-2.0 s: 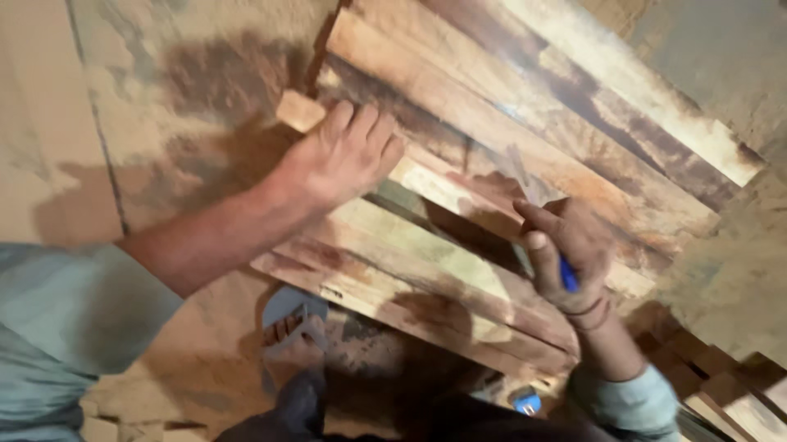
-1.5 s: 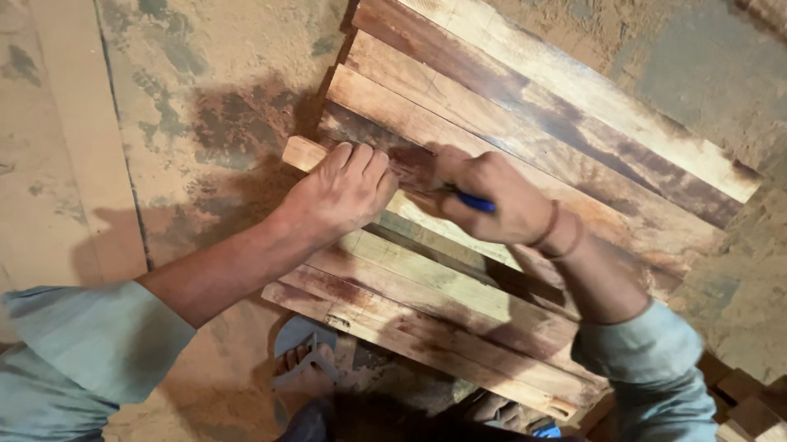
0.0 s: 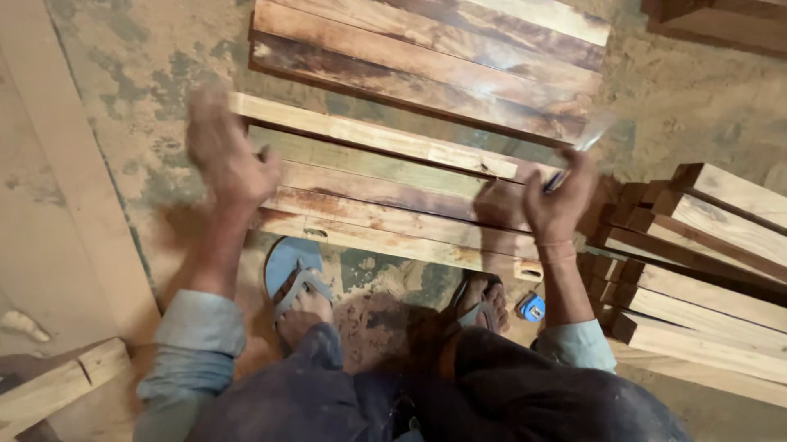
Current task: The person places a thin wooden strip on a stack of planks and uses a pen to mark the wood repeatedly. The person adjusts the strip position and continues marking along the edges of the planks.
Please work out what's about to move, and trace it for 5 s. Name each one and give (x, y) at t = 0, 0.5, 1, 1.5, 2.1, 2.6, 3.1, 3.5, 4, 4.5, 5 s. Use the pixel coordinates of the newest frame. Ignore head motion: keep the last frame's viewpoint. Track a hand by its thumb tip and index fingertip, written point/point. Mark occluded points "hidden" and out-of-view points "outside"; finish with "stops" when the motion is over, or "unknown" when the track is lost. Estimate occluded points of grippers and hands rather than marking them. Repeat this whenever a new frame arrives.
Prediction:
thin pale wooden strip: (396, 140) (388, 87) (392, 93) (382, 108) (393, 103) (389, 107) (381, 108) (379, 112) (379, 116) stops
pen with blue cap: (573, 157) (494, 67) (496, 71) (493, 78) (488, 59) (491, 62) (491, 78) (489, 79) (487, 82) (374, 42) (471, 52)
left hand: (275, 143)/(230, 89) (307, 76)/(304, 40) (284, 57)/(298, 40) (293, 73)/(300, 54) (304, 70)/(308, 49) (285, 76)/(306, 54) (302, 73)/(299, 65) (302, 72)/(297, 64) (287, 88)/(301, 76) (309, 90)/(306, 81) (307, 81)/(307, 72)
right hand: (531, 168)/(557, 151) (481, 122)/(478, 95) (474, 118)/(476, 92) (474, 129)/(478, 93) (468, 103)/(467, 81) (471, 103)/(468, 84) (471, 125)/(471, 96) (464, 135)/(471, 99) (468, 131)/(470, 97) (363, 38)/(355, 45) (469, 96)/(462, 67)

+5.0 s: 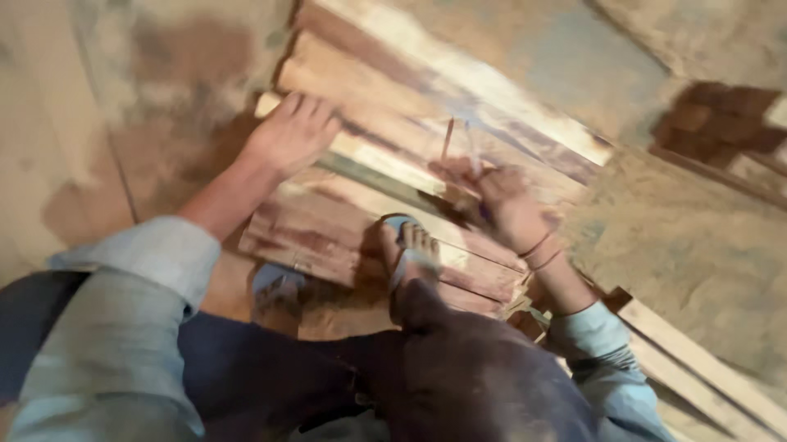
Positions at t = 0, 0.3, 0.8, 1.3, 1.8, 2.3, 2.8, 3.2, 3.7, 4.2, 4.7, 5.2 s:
thin pale wooden strip: (381, 163) (434, 187) (462, 199) (461, 199) (460, 200) (458, 199) (460, 199) (459, 138) (470, 135) (470, 135) (421, 134) (410, 130)
pen with blue cap: (475, 166) (540, 199) (564, 214) (564, 212) (561, 211) (583, 234) (576, 233) (560, 160) (555, 239) (582, 208) (509, 156) (490, 149)
dark streaked plank: (400, 150) (400, 150) (400, 150) (400, 150) (400, 150) (400, 150) (400, 150) (400, 150) (412, 162) (419, 145) (390, 194) (390, 194)
left hand: (322, 133)/(324, 123) (383, 166)/(393, 152) (435, 189)/(446, 175) (435, 189)/(447, 174) (431, 189)/(444, 174) (432, 190)/(444, 175) (435, 190)/(446, 176) (412, 125)/(442, 106) (297, 105)/(276, 80) (348, 117)/(324, 65) (336, 85)/(347, 76) (341, 95)/(339, 89)
right hand: (461, 204)/(463, 176) (523, 231)/(527, 210) (544, 244)/(550, 224) (541, 245)/(551, 223) (538, 247)/(549, 224) (576, 235)/(571, 237) (558, 250)/(565, 230) (541, 201)/(551, 166) (555, 224)/(569, 215) (542, 207)/(573, 197) (484, 184)/(491, 155) (462, 172)/(472, 149)

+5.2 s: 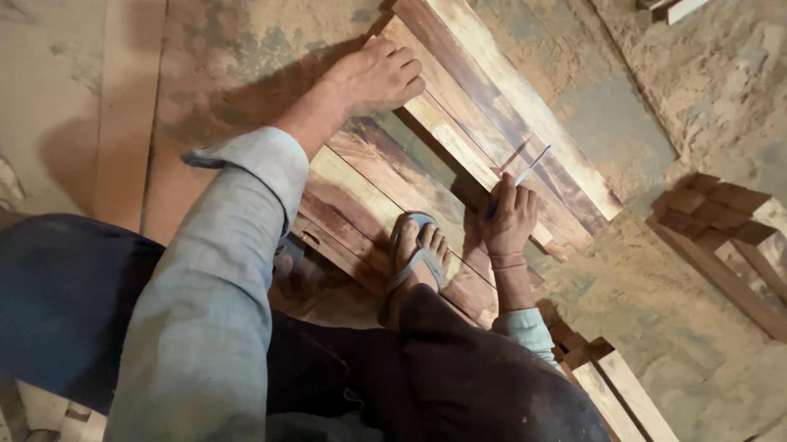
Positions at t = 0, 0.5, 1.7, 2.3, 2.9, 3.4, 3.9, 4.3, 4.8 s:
thin pale wooden strip: (453, 139) (454, 140) (445, 151) (446, 150) (443, 150) (441, 153) (450, 162) (500, 205) (503, 212)
pen with blue cap: (521, 177) (524, 172) (518, 180) (515, 177) (499, 166) (485, 136) (554, 210) (605, 251) (590, 247)
left hand: (409, 83)/(410, 78) (397, 82)/(409, 71) (383, 93)/(393, 85) (379, 90)/(388, 86) (381, 94)/(390, 87) (379, 91)/(391, 85) (396, 107)/(405, 97) (463, 168)/(477, 156) (493, 202)/(508, 192)
right hand: (488, 192)/(505, 172) (482, 196)/(507, 169) (483, 200)/(503, 176) (484, 204)/(496, 180) (491, 161)/(491, 142) (475, 131)/(471, 139) (522, 239)/(541, 217) (566, 268)/(588, 249) (553, 262)/(576, 244)

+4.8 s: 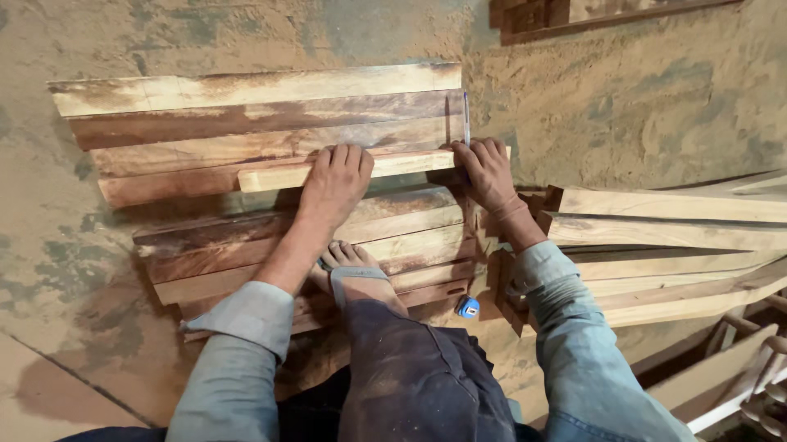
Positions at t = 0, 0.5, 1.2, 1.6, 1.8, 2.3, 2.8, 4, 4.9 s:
thin pale wooden strip: (379, 166) (379, 170) (376, 176) (377, 178) (376, 179) (377, 177) (363, 164) (330, 114) (267, 142)
pen with blue cap: (467, 125) (466, 126) (464, 134) (494, 130) (501, 145) (521, 132) (456, 119) (467, 130) (310, 101)
orange-tan plank: (283, 168) (283, 168) (283, 168) (283, 168) (283, 168) (283, 168) (283, 168) (285, 151) (283, 205)
left hand: (355, 174)/(357, 155) (356, 172)/(363, 148) (380, 175)/(380, 156) (380, 176)/(381, 159) (381, 176)/(381, 159) (382, 173)/(381, 156) (360, 168)/(370, 143) (198, 162)/(130, 136) (161, 149)/(162, 121)
right hand: (453, 166)/(452, 137) (451, 169)/(453, 141) (456, 164)/(455, 147) (481, 148)/(479, 132) (490, 144)/(483, 144) (500, 129)/(500, 126) (452, 158)/(447, 131) (429, 144)/(453, 115) (327, 152)/(309, 123)

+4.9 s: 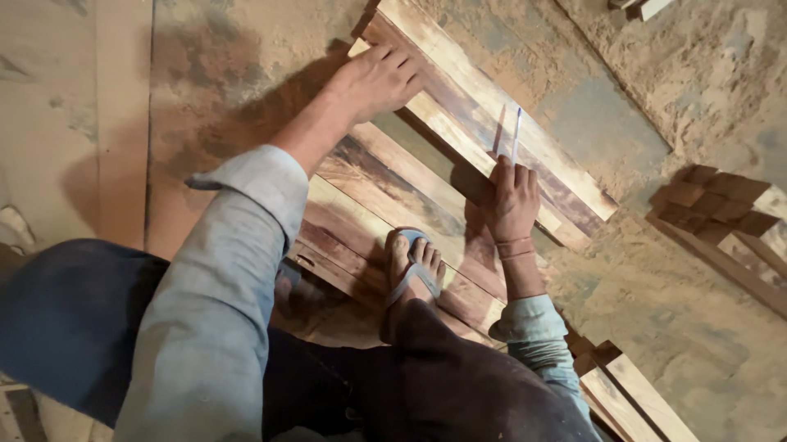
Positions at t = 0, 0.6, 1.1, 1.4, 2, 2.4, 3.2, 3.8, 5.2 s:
thin pale wooden strip: (453, 138) (452, 137) (449, 139) (446, 147) (440, 152) (442, 149) (434, 153) (472, 163) (513, 201)
pen with blue cap: (515, 141) (517, 143) (516, 146) (516, 147) (513, 152) (547, 174) (519, 133) (585, 216) (614, 249)
left hand: (400, 81)/(421, 66) (400, 87)/(407, 77) (395, 93)/(399, 82) (391, 101)/(395, 91) (376, 95)/(386, 91) (389, 98)/(392, 95) (384, 99)/(390, 93) (432, 126)/(436, 119) (523, 206)/(537, 198)
right hand: (487, 181)/(500, 153) (483, 182)/(505, 152) (480, 186)/(504, 156) (478, 186)/(503, 158) (479, 186)/(504, 158) (525, 151)/(515, 160) (495, 120)/(483, 117) (543, 240)/(571, 215) (579, 252)/(604, 238)

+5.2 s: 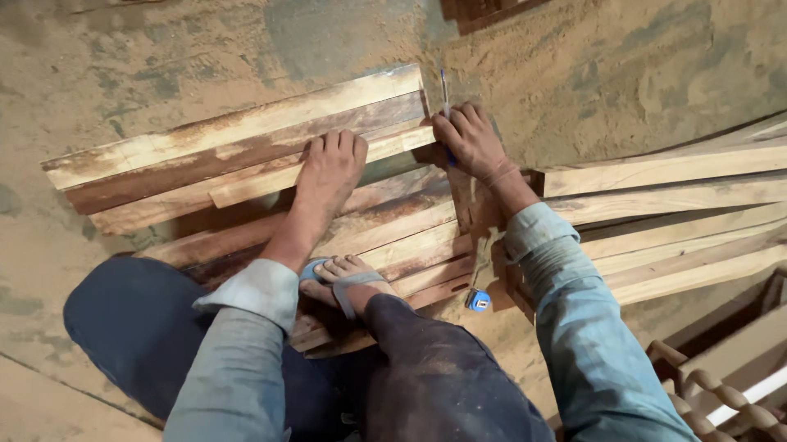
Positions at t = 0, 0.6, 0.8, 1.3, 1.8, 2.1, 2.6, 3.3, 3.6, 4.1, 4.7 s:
thin pale wooden strip: (344, 160) (344, 167) (340, 165) (343, 169) (343, 164) (291, 113) (307, 104) (295, 120) (300, 142) stops
pen with blue cap: (446, 108) (447, 113) (452, 111) (442, 109) (434, 117) (396, 71) (441, 138) (418, 85) (420, 95) stops
tan grained plank: (264, 173) (264, 173) (264, 173) (264, 173) (264, 173) (264, 173) (274, 171) (292, 193) stops
left hand: (352, 156)/(353, 139) (356, 162)/(353, 149) (356, 163)/(353, 151) (357, 164)/(354, 154) (355, 160)/(354, 146) (304, 122)/(307, 92) (140, 221)/(75, 225) (267, 132)/(264, 116) (274, 156)/(272, 141) (271, 152)/(269, 126) (316, 139)/(312, 123)
right hand: (428, 140)/(427, 112) (433, 143)/(432, 117) (438, 140)/(437, 114) (435, 112)/(433, 118) (441, 141)/(429, 122) (410, 97)/(392, 78) (416, 115)/(432, 103) (409, 111)/(398, 91) (404, 130)/(394, 93) (405, 116)/(394, 84) (403, 124)/(394, 92)

